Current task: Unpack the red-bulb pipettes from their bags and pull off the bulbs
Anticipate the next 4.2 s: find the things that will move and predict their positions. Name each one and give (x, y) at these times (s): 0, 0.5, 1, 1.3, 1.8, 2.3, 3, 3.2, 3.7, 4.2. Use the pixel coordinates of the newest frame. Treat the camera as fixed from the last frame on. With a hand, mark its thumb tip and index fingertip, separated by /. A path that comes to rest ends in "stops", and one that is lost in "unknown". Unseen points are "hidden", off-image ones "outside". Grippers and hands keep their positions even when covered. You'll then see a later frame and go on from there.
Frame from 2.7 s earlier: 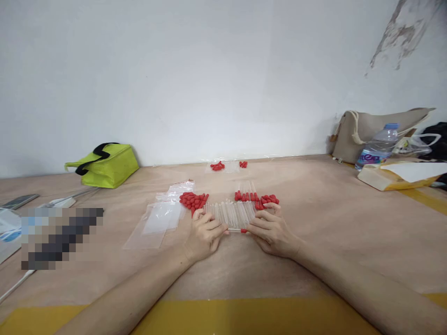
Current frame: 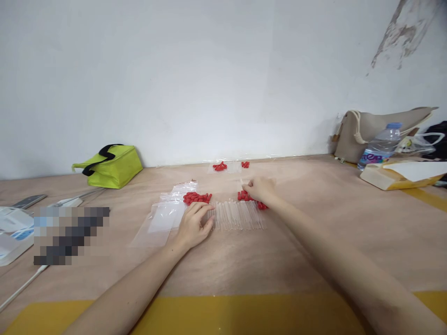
red rubber bulb: (245, 193) (245, 226) (244, 229) (246, 231) (280, 188) (277, 192) (281, 194) (281, 195) (284, 197) (284, 197)
clear pipette tube: (242, 185) (233, 225) (232, 227) (233, 230) (210, 203) (211, 212) hidden hidden hidden hidden
left hand: (211, 216)/(215, 208) (231, 223)/(237, 218) (231, 228)/(234, 227) (232, 229)/(233, 229) (207, 210)/(212, 199) (210, 208)/(213, 210) (224, 225)/(220, 210) (221, 226)/(220, 209) (215, 216)/(218, 209) (215, 216)/(219, 212)
right hand: (246, 186)/(251, 195) (250, 225)/(254, 227) (248, 228)/(249, 229) (252, 230)/(249, 231) (281, 193)/(277, 188) (275, 192)/(277, 193) (279, 191)/(279, 195) (281, 192)/(280, 194) (286, 187)/(285, 190) (260, 191)/(264, 194)

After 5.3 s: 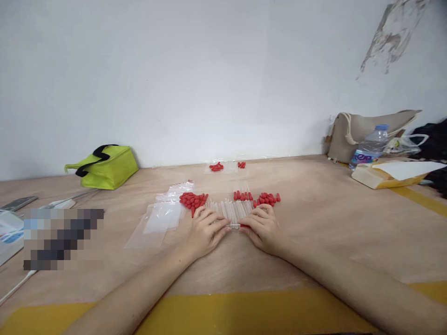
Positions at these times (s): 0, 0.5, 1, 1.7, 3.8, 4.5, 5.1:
red rubber bulb: (244, 225) (242, 229) (244, 234) (260, 204) hidden hidden hidden
clear pipette tube: (232, 225) (230, 228) (232, 233) (203, 202) hidden hidden hidden
red rubber bulb: hidden hidden hidden hidden (250, 196) (252, 219) (242, 230)
clear pipette tube: hidden hidden hidden hidden (246, 187) (236, 220) (230, 229)
left hand: (228, 227)/(232, 222) (227, 228)/(229, 229) (226, 231)/(229, 232) (196, 207)/(204, 202) (204, 207)/(206, 201) (222, 220)/(224, 210) (225, 229)/(228, 229)
right hand: (243, 226)/(239, 224) (242, 232)/(248, 231) (247, 236)/(248, 236) (264, 207)/(257, 204) (249, 192)/(251, 192) (256, 221)/(252, 223) (248, 229)/(247, 230)

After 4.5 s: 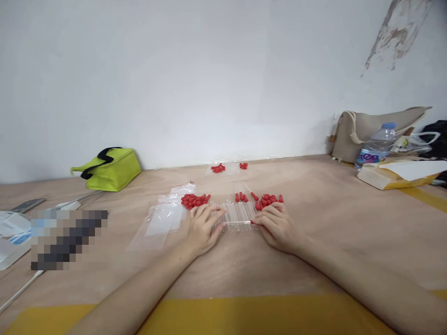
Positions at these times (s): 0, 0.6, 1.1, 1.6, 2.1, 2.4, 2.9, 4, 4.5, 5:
red rubber bulb: (254, 221) (244, 233) (247, 235) (260, 210) (286, 189) (283, 194) (282, 196) hidden hidden hidden
clear pipette tube: (237, 222) (232, 232) (234, 234) (213, 210) (215, 213) hidden hidden hidden hidden hidden
red rubber bulb: (254, 196) (254, 196) (254, 196) (254, 196) (254, 196) (254, 196) (254, 196) (248, 195) (249, 222) (243, 228)
clear pipette tube: (247, 188) (247, 188) (247, 188) (247, 188) (247, 188) (247, 188) (247, 188) (241, 188) (234, 224) (231, 228)
left hand: (223, 222)/(226, 212) (227, 231)/(230, 231) (227, 233)/(230, 233) (206, 214)/(212, 209) (213, 212)/(220, 210) (220, 220)/(226, 218) (227, 231)/(228, 218) (210, 213)/(214, 208) (225, 224)/(228, 216) (231, 229)/(233, 229)
right hand: (258, 224)/(254, 225) (250, 232)/(249, 233) (254, 234)/(250, 236) (268, 213)/(262, 210) (287, 192)/(289, 190) (283, 197)/(281, 194) (282, 195)/(279, 193) (246, 190)/(250, 192) (255, 225)/(252, 225) (246, 230)/(248, 229)

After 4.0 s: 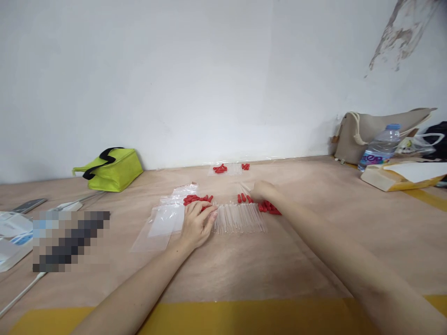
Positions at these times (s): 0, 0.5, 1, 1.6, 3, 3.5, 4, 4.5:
red rubber bulb: (254, 196) (257, 225) (250, 231) (254, 234) (288, 191) (287, 195) hidden hidden
clear pipette tube: (245, 189) (241, 226) (237, 230) (241, 233) (231, 216) hidden hidden hidden
left hand: (214, 214)/(218, 209) (229, 225)/(232, 217) (235, 231)/(236, 230) (232, 233)/(235, 233) (232, 225)/(234, 218) (233, 230)/(233, 221) (232, 232)/(234, 222) (229, 233)/(230, 216)
right hand: (250, 191)/(254, 193) (259, 227)/(257, 227) (250, 231)/(252, 231) (258, 234)/(255, 237) (287, 192)/(286, 191) (286, 194)/(286, 193) (267, 187)/(266, 189) (248, 196)/(251, 195)

